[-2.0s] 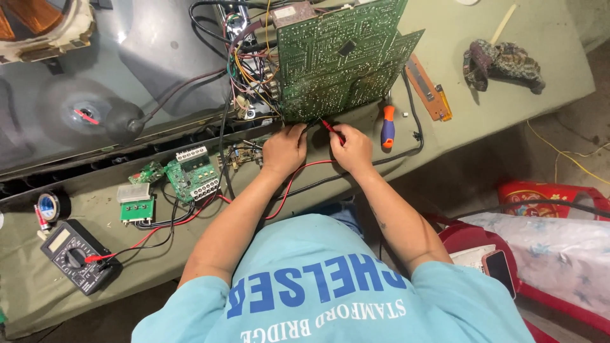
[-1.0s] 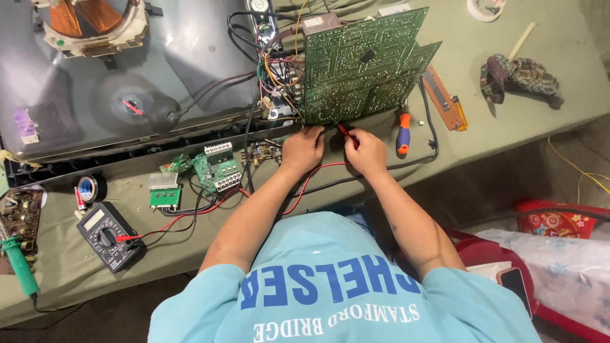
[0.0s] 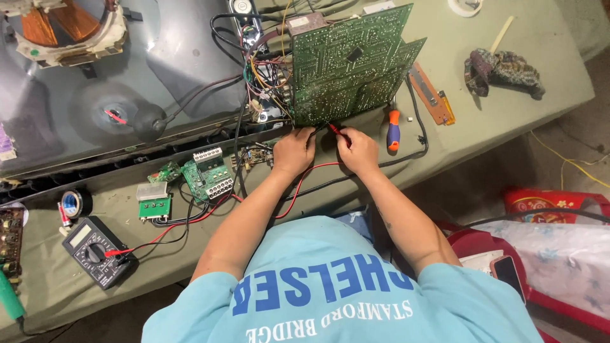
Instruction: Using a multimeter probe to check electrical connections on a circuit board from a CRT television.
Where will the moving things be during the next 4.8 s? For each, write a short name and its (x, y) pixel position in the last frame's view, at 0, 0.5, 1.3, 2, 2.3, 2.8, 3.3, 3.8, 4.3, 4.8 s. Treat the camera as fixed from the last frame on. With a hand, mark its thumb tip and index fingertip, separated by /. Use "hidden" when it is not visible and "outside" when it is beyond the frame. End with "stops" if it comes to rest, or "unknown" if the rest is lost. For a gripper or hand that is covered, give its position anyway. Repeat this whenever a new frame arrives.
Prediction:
red multimeter probe: (338, 133) (337, 133) (340, 132) (341, 131) (340, 131) (341, 132) (340, 133) (340, 134) (348, 128) (333, 115)
black multimeter probe: (313, 135) (312, 134) (312, 133) (312, 133) (313, 131) (313, 132) (313, 133) (314, 137) (314, 134) (311, 121)
left hand: (313, 137)/(314, 131) (313, 137)/(313, 130) (313, 136)/(312, 129) (313, 136)/(313, 130) (313, 135)/(314, 129) (313, 136)/(313, 130) (313, 137)/(313, 131) (316, 141)/(314, 133) (314, 138)/(314, 128) (307, 129)/(308, 120)
right hand: (340, 137)/(340, 132) (339, 138)/(340, 132) (339, 135)/(339, 130) (338, 134)/(341, 129) (338, 134)/(341, 128) (338, 135)/(340, 129) (338, 135)/(341, 130) (338, 137)/(340, 130) (347, 131)/(346, 127) (333, 119)/(330, 115)

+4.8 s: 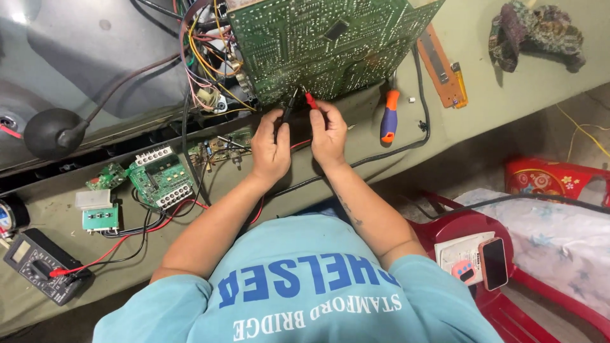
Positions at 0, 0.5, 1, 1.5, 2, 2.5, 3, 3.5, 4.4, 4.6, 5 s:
red multimeter probe: (315, 105) (301, 112) (302, 111) (302, 109) (303, 111) (300, 112) (298, 113) (298, 112) (295, 111) (297, 109) (294, 114)
black multimeter probe: (287, 112) (278, 117) (279, 117) (280, 115) (283, 116) (281, 119) (273, 118) stops
left hand: (282, 124)/(283, 111) (279, 127)/(278, 116) (279, 128)/(277, 116) (279, 127)/(278, 112) (283, 127)/(281, 113) (281, 133)/(279, 119) (274, 130)/(272, 117) stops
right hand: (315, 110)/(312, 104) (306, 118)/(300, 119) (306, 116)/(300, 117) (307, 115)/(300, 115) (306, 115)/(299, 116) (304, 117)/(298, 118) (301, 118)/(296, 119) stops

